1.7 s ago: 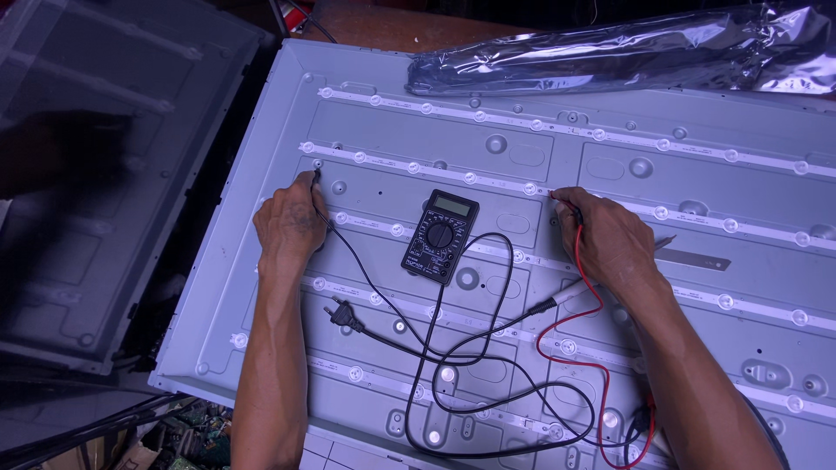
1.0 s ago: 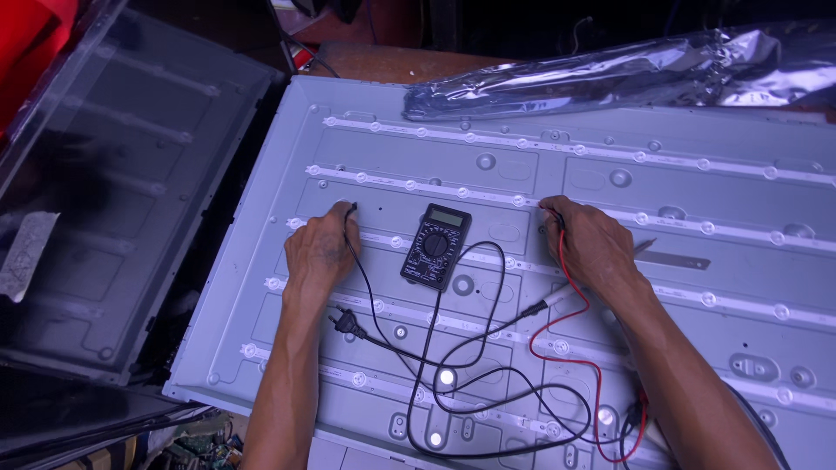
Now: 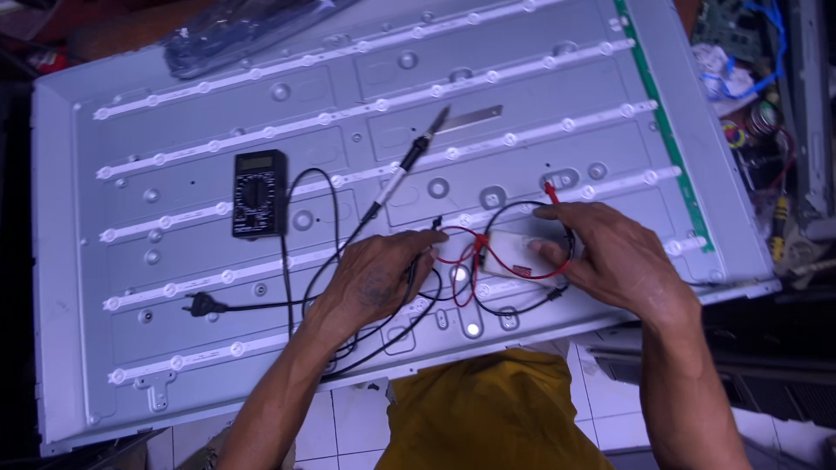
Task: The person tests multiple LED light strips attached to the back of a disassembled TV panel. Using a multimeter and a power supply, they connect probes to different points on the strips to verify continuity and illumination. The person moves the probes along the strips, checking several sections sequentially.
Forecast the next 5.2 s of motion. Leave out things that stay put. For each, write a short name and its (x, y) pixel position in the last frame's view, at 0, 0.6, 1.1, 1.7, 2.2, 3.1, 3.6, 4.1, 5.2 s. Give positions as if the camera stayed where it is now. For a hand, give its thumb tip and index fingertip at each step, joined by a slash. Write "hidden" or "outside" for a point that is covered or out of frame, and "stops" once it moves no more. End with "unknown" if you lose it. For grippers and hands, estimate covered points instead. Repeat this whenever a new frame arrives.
black test probe: (428, 240) (392, 225) (295, 218) (323, 202) (359, 161) (292, 196) (315, 196) (321, 194) (322, 194)
red test probe: (555, 202) (475, 215) (455, 232) (452, 233) (465, 220) (564, 120) (527, 145) (520, 154) (523, 155)
white LED tester power supply box: (522, 257) (506, 262) (500, 268) (500, 266) (502, 267) (519, 260) stops
left hand: (423, 257)/(441, 237) (412, 239)/(416, 219) (314, 239)/(318, 218) (341, 221)/(343, 202) (365, 176)/(375, 162) (299, 197)/(313, 191) (323, 196)/(328, 187) (330, 192)/(332, 174) (329, 190)/(336, 178)
right hand: (541, 249)/(546, 212) (484, 285)/(466, 231) (473, 273)/(463, 254) (473, 272)/(466, 255) (494, 276)/(471, 245) (568, 126)/(558, 114) (531, 151)/(517, 145) (527, 156)/(515, 156) (525, 156)/(512, 157)

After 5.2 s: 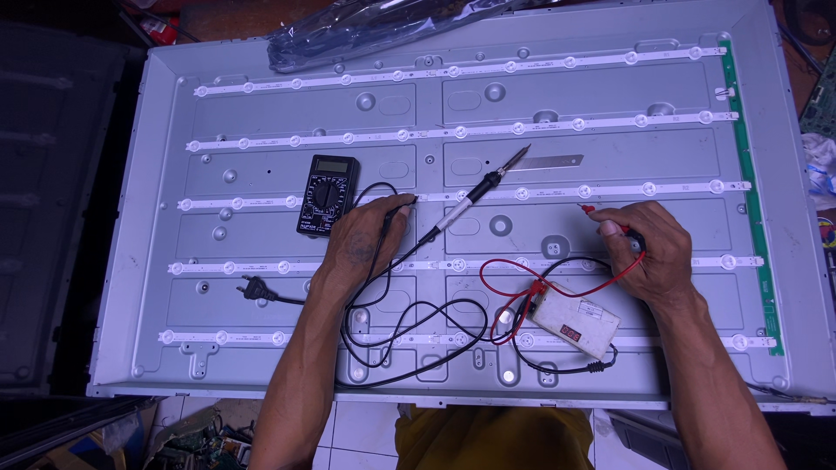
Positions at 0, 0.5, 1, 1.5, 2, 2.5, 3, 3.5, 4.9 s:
red test probe: (606, 219) (587, 225) (585, 226) (469, 207) (438, 203) (437, 203) (436, 202) (449, 200) (430, 190)
left hand: (403, 210)/(410, 198) (402, 209)/(412, 201) (399, 209)/(410, 202) (394, 208)/(406, 203) (390, 208)/(404, 203) (389, 210)/(403, 205) (390, 210)/(403, 205) (386, 205)/(399, 199) (391, 212)/(403, 210)
right hand: (608, 222)/(594, 218) (583, 225)/(572, 218) (583, 224)/(570, 218) (472, 213)/(453, 200) (437, 206)/(425, 198) (434, 207)/(423, 199) (435, 206)/(423, 198) (450, 205)/(436, 193) (428, 190)/(424, 189)

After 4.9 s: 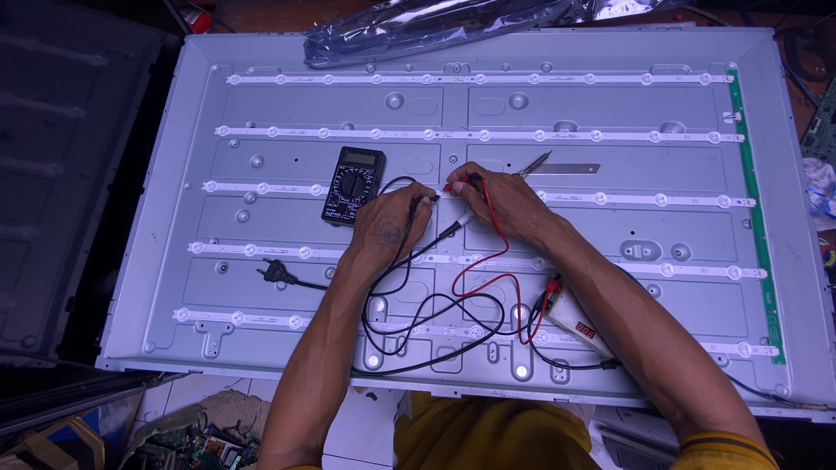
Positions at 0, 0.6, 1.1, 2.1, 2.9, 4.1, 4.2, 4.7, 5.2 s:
black test probe: (419, 200) (420, 201) (422, 203) (425, 203) (425, 205) (416, 216) (416, 237) (428, 274) (427, 274)
red test probe: (460, 184) (459, 184) (457, 180) (456, 182) (454, 178) (465, 193) (468, 207) (465, 238) (465, 239)
left hand: (422, 202)/(431, 203) (423, 202)/(433, 204) (425, 204)/(433, 203) (426, 205)/(434, 201) (425, 204)/(433, 205) (418, 215)/(429, 214) (423, 239)/(430, 238) (431, 278)/(443, 270) (428, 276)/(441, 271)
right hand: (459, 183)/(454, 183) (458, 183)/(452, 183) (452, 181)/(452, 179) (449, 187)/(447, 185) (453, 178)/(449, 179) (462, 193)/(457, 192) (461, 211)/(460, 207) (457, 248)/(459, 242) (462, 247)/(459, 241)

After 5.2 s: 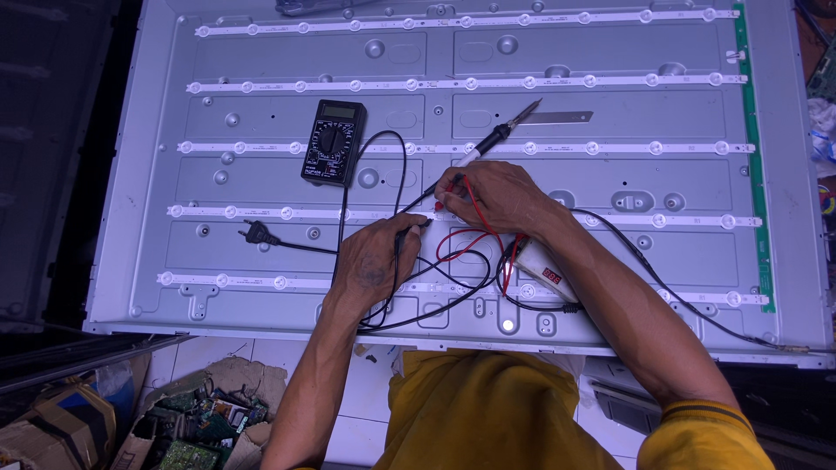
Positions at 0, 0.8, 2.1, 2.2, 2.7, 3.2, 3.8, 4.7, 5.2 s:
black test probe: (410, 228) (403, 230) (403, 231) (402, 231) (405, 230) (410, 229) (409, 228) (420, 246) (401, 299)
red test probe: (449, 192) (447, 193) (447, 195) (447, 195) (448, 196) (449, 196) (448, 196) (448, 199) (445, 258)
left hand: (411, 230)/(425, 225) (405, 231)/(420, 229) (405, 231)/(417, 229) (404, 231)/(417, 227) (409, 230)/(420, 226) (412, 228)/(422, 223) (412, 230)/(423, 225) (425, 246)/(428, 236) (408, 292)/(420, 295)
right hand: (446, 200)/(444, 195) (444, 196)/(443, 195) (443, 199)/(441, 195) (444, 199)/(442, 195) (446, 199)/(443, 196) (447, 201)/(443, 196) (446, 201)/(443, 196) (445, 201)/(442, 195) (441, 273)/(440, 264)

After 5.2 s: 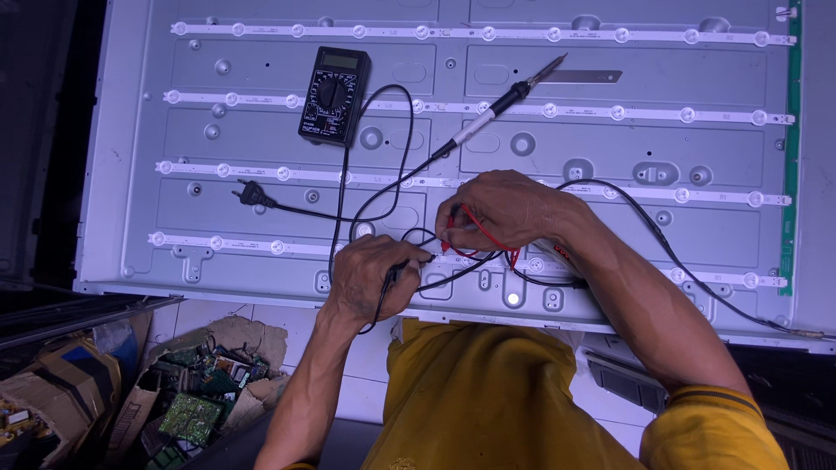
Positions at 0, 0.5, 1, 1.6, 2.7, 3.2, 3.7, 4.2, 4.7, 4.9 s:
black test probe: (402, 268) (402, 269) (383, 258) (399, 269) (401, 268) (407, 265) (409, 261) (409, 214) (426, 60) (432, 49)
red test probe: (451, 226) (448, 225) (447, 226) (445, 230) (445, 229) (444, 230) (446, 227) (459, 137) (463, 23) (459, 15)
left hand: (411, 261)/(423, 265) (409, 265)/(419, 270) (387, 254)/(403, 258) (408, 263)/(419, 270) (411, 263)/(419, 272) (416, 260)/(416, 273) (418, 257)/(413, 272) (423, 208)/(418, 219) (426, 85)/(429, 70) (431, 78)/(433, 56)
right hand: (446, 242)/(446, 233) (443, 242)/(441, 228) (442, 242)/(440, 227) (438, 244)/(439, 232) (441, 244)/(443, 231) (442, 246)/(443, 236) (443, 243)/(447, 238) (449, 149)/(442, 146) (455, 24)/(450, 19) (454, 14)/(447, 13)

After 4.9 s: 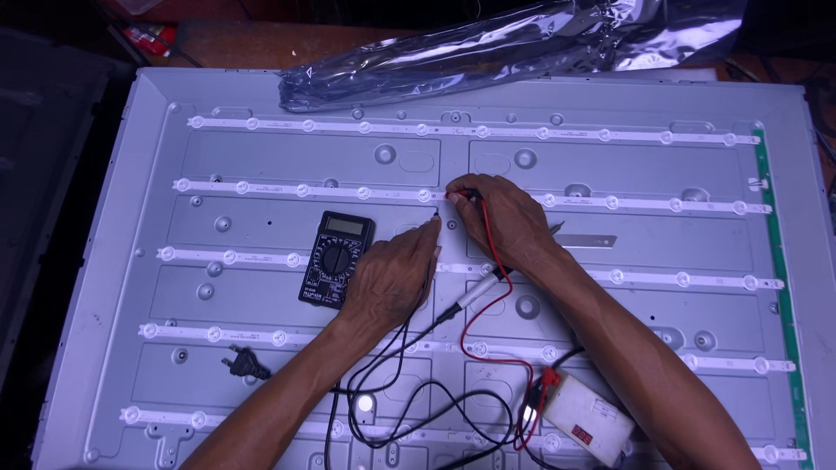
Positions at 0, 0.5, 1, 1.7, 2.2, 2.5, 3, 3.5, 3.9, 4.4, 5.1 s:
black test probe: (435, 223) (437, 211) (438, 211) (437, 209) (449, 153) (450, 144) (450, 143) (448, 145) (447, 181) (482, 300) outside
red test probe: (461, 195) (460, 193) (461, 192) (462, 191) (476, 131) (476, 130) (476, 132) (476, 133) (510, 171) (552, 326) (526, 414)
left hand: (435, 252)/(436, 227) (434, 244)/(439, 215) (433, 247)/(440, 214) (432, 247)/(441, 213) (437, 191)/(454, 154) (437, 184)/(455, 144) (438, 183)/(452, 144) (438, 183)/(453, 144) (442, 216)/(452, 181) (472, 333)/(487, 303) outside
right hand: (457, 195)/(449, 191) (455, 192)/(447, 188) (455, 191)/(447, 188) (454, 192)/(446, 187) (472, 128)/(463, 120) (477, 129)/(465, 120) (475, 131)/(464, 124) (474, 138)/(464, 125) (500, 171)/(488, 157) (546, 330)/(527, 309) (512, 411)/(497, 395)

